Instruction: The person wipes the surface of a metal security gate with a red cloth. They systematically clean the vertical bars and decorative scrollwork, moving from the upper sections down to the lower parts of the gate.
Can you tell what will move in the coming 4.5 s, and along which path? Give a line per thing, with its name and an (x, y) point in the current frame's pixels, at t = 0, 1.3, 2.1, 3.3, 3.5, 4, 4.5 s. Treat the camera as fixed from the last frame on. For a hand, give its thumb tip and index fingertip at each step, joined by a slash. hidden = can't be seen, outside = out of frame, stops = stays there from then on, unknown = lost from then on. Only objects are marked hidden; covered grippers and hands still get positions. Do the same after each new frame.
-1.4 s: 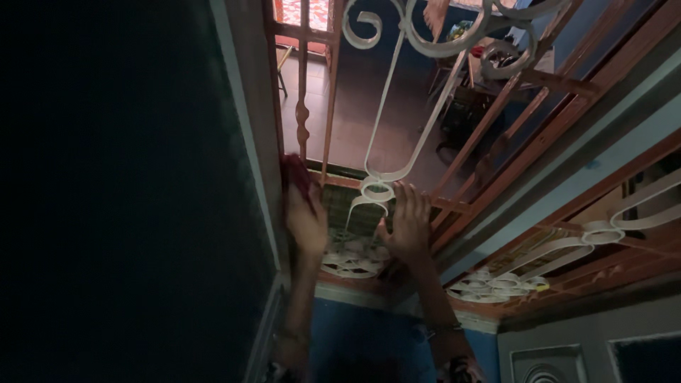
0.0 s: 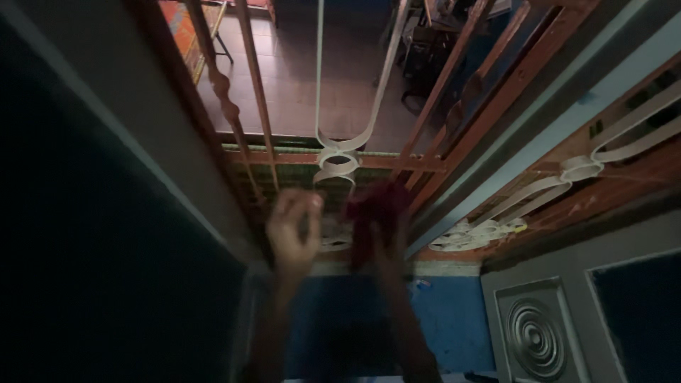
red cloth: (376, 211) (339, 174) (354, 190) hidden hidden (359, 191) (377, 213)
left hand: (316, 200)/(320, 195) (323, 102)/(324, 72) (324, 101)/(328, 77) (357, 164)/(342, 139) (348, 166)/(343, 144) (352, 168)/(354, 164) (345, 170)/(344, 171)
right hand: (373, 224)/(395, 204) (326, 192)/(345, 181) (346, 218)/(347, 216) (341, 216)/(346, 196) (341, 212)/(342, 195) (345, 218)/(348, 202) (363, 233)/(374, 219)

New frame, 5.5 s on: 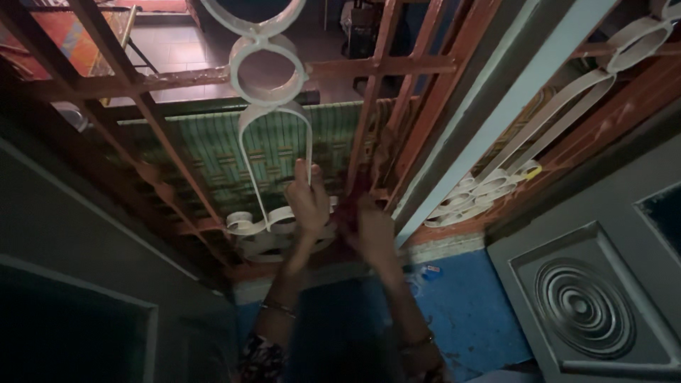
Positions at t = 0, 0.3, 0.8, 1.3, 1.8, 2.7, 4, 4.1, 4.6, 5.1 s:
red cloth: (353, 202) (358, 217) (395, 129) (408, 107) (379, 147) (394, 256) (383, 144) (378, 158) (372, 178) (373, 218)
left hand: (315, 165)/(315, 167) (312, 166)/(314, 167) (311, 167)/(314, 169) (314, 168)/(313, 167) (312, 165)/(312, 167) (314, 165)/(315, 163) (323, 172)/(298, 152) (326, 175)/(300, 154) (339, 183)/(332, 157) (340, 183)/(335, 154)
right hand: (341, 222)/(358, 206) (361, 240)/(367, 221) (361, 153)/(367, 138) (368, 137)/(383, 120) (366, 157)/(368, 143) (386, 281)/(393, 225) (375, 145)/(405, 123) (372, 160)/(400, 137) (366, 179)/(397, 146) (379, 223)/(396, 197)

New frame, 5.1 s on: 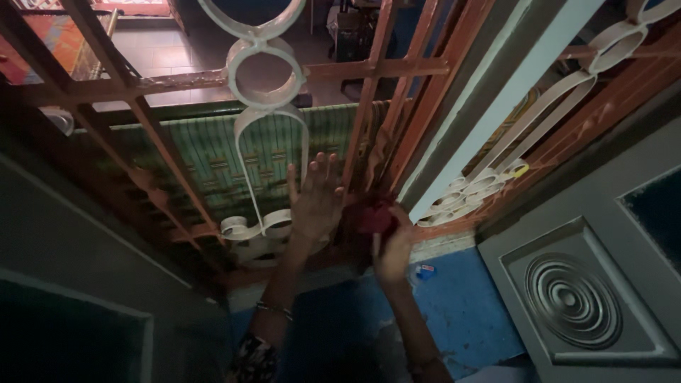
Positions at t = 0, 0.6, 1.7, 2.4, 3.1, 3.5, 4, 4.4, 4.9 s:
red cloth: (371, 219) (366, 223) (304, 155) (290, 138) (278, 119) (281, 220) (218, 164) (242, 138) (240, 182)
left hand: (338, 184)/(333, 156) (342, 188)/(333, 157) (289, 228)/(265, 189) (233, 197)/(238, 174) (236, 192)/(238, 175) (246, 252)/(209, 210) (212, 164)/(181, 130) (234, 137)/(215, 110) (228, 184)/(217, 164)
right hand: (377, 224)/(395, 198) (383, 222)/(382, 197) (303, 171)/(322, 126) (293, 106)/(304, 74) (231, 137)/(255, 99) (277, 215)/(277, 173) (292, 197)/(302, 134) (318, 150)/(277, 122) (314, 148)/(273, 139)

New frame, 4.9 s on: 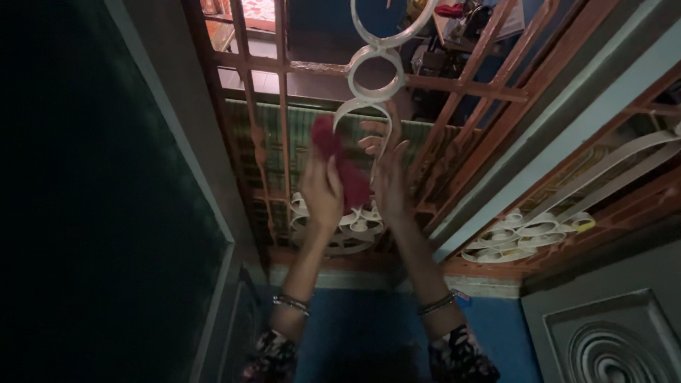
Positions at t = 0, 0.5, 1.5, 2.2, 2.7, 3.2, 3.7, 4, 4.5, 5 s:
red cloth: (338, 160) (326, 172) (317, 189) (346, 209) (340, 209) (342, 207) (347, 232) (337, 231) (353, 232) (326, 219)
left hand: (330, 159)/(325, 141) (330, 184)/(328, 173) (315, 222)/(314, 192) (341, 232)/(350, 202) (342, 220)/(341, 190) (343, 224)/(340, 188) (359, 242)/(348, 221) (329, 251)/(338, 221) (340, 245)/(346, 217) (321, 237)/(317, 202)
right hand: (404, 146)/(371, 133) (388, 162)/(389, 136) (372, 211)/(387, 184) (362, 226)/(369, 196) (369, 230)/(371, 203) (371, 238)/(371, 208) (371, 235)/(372, 207) stops

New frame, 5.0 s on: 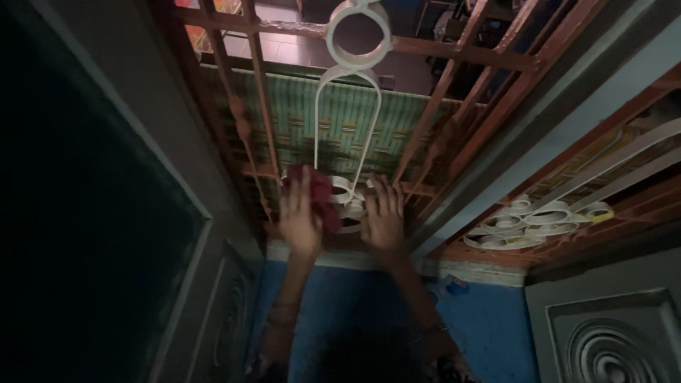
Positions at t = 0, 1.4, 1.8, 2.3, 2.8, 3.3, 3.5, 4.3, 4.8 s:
red cloth: (314, 194) (281, 212) (247, 164) (255, 173) (253, 167) (258, 164) (242, 135) (253, 101) (269, 117)
left hand: (309, 212)/(304, 175) (272, 207)/(256, 186) (271, 174)/(236, 154) (268, 180)/(244, 162) (257, 163)/(239, 150) (260, 160)/(264, 152) (251, 135)/(229, 109) (290, 105)/(257, 67) (287, 109)/(245, 82)

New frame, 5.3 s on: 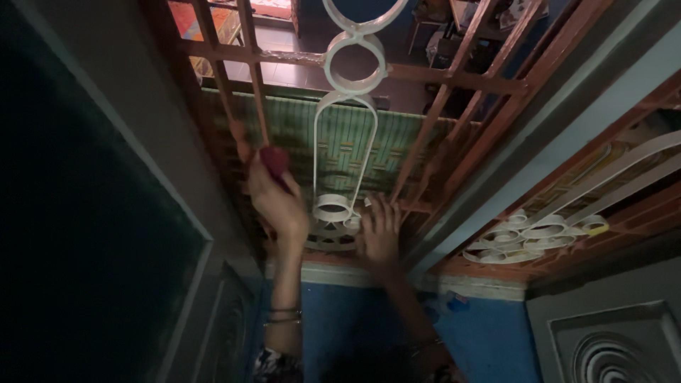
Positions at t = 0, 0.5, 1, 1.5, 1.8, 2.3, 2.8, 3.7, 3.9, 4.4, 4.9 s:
red cloth: (273, 163) (274, 178) (281, 241) (326, 298) (359, 267) (402, 210) (393, 229) (388, 227) (383, 237) (372, 259) (408, 223)
left hand: (282, 169)/(261, 144) (278, 187)/(260, 161) (289, 247)/(275, 233) (293, 274)/(303, 260) (339, 272)/(340, 263) (357, 203)/(342, 173) (367, 200)/(356, 188) (371, 201)/(356, 186) stops
right hand: (362, 232)/(362, 207) (362, 233)/(361, 210) (362, 237)/(358, 214) (344, 290)/(349, 280) (365, 272)/(371, 257) (395, 211)/(407, 201) (399, 238)/(408, 226) (382, 231)/(392, 227) (378, 238)/(380, 233) (377, 253)/(383, 248) (401, 236)/(412, 231)

